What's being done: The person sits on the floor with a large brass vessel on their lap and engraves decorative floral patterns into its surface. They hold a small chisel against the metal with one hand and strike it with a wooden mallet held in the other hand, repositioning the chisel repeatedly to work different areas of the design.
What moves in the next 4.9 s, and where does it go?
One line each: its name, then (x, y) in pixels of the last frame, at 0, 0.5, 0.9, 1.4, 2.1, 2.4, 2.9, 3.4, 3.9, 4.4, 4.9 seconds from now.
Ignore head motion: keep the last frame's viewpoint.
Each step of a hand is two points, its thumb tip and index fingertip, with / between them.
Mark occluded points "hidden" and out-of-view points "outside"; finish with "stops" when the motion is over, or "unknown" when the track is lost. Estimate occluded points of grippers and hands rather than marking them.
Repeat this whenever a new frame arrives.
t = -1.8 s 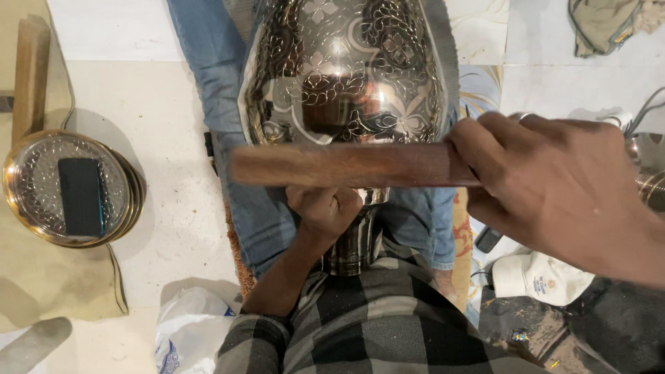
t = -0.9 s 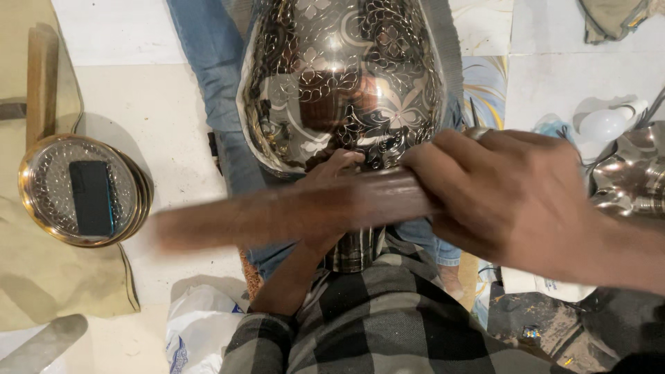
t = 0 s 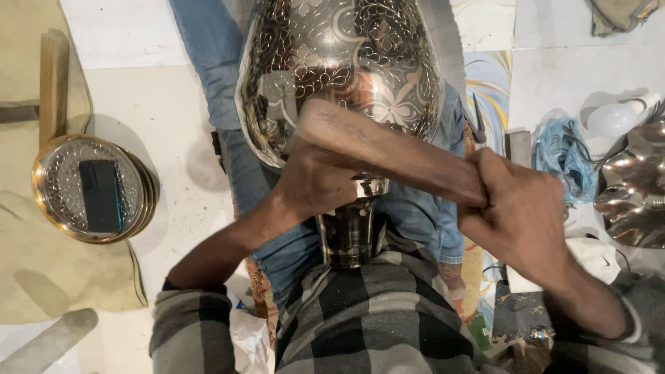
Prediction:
wooden mallet stick: (395, 154) (467, 182) (466, 195) (391, 120) (342, 158) (350, 160) (399, 183) (439, 146) (427, 166) (449, 204) (434, 165)
small metal chisel: hidden (393, 165) (379, 151) (351, 149) (291, 150) (267, 150) (226, 151) (394, 140) (392, 168) (383, 175) (388, 165)
left hand: (358, 170)/(375, 156) (371, 174)/(404, 166) (363, 148)/(385, 148) (334, 160)/(345, 138) (349, 168)/(352, 155) (347, 173)/(352, 163) (246, 152)/(215, 135) (373, 141)/(409, 130) (355, 152)/(407, 162) (350, 163)/(396, 166) (359, 154)/(394, 161)
right hand: (465, 204)/(475, 174) (447, 229)/(464, 206) (413, 224)/(428, 221) (435, 186)/(440, 162) (476, 175)/(476, 148) (466, 169)/(470, 154) (448, 180)/(455, 168) (418, 188)/(433, 179) (386, 197)/(406, 189) (392, 185)/(417, 187) (410, 214)/(425, 204)

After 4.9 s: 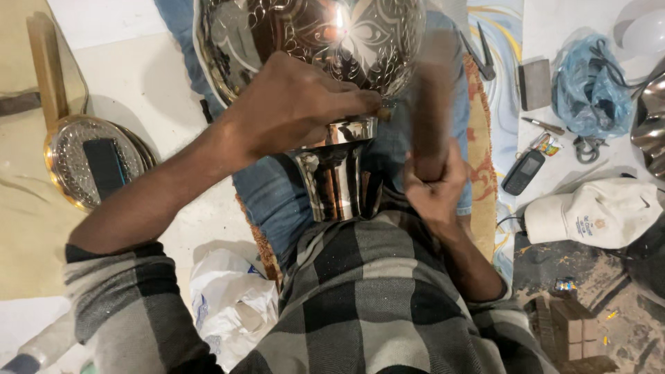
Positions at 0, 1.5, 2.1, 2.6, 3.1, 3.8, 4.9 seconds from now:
wooden mallet stick: (433, 109) (389, 74) (409, 122) (427, 193) (387, 134) (410, 136) (328, 91)
small metal chisel: (372, 110) hidden (373, 115) (364, 135) (367, 130) (371, 122) hidden
left hand: (340, 101)/(377, 103) (342, 90)/(372, 82) (343, 108)/(385, 113) (329, 119)/(375, 126) (328, 126)/(367, 120) (337, 112)/(374, 116) (333, 110)/(347, 101)
right hand: (410, 166)/(426, 154) (447, 140)/(470, 124) (385, 145)/(402, 134) (371, 145)/(388, 130) (370, 142)/(393, 124) (388, 142)/(401, 139) (440, 148)/(445, 110)

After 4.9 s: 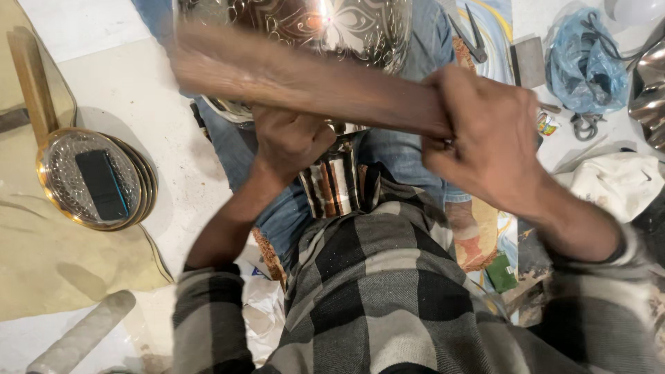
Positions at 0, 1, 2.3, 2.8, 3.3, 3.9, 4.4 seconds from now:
wooden mallet stick: (317, 85) (431, 152) (401, 124) (383, 93) (442, 79) (405, 90) (406, 116)
small metal chisel: hidden (371, 128) (372, 117) (347, 88) (337, 90) (369, 93) (372, 117)
left hand: (324, 105)/(338, 95) (343, 109)/(364, 106) (333, 101)/(382, 101) (341, 90)/(361, 98) (305, 97)/(334, 77) (344, 93)/(373, 96) (341, 103)/(376, 105)
right hand: (435, 135)/(438, 96) (367, 123)/(384, 116) (371, 134)/(389, 131) (413, 167)/(425, 147) (417, 144)/(439, 134) (414, 148)/(426, 136) (376, 136)/(400, 121)

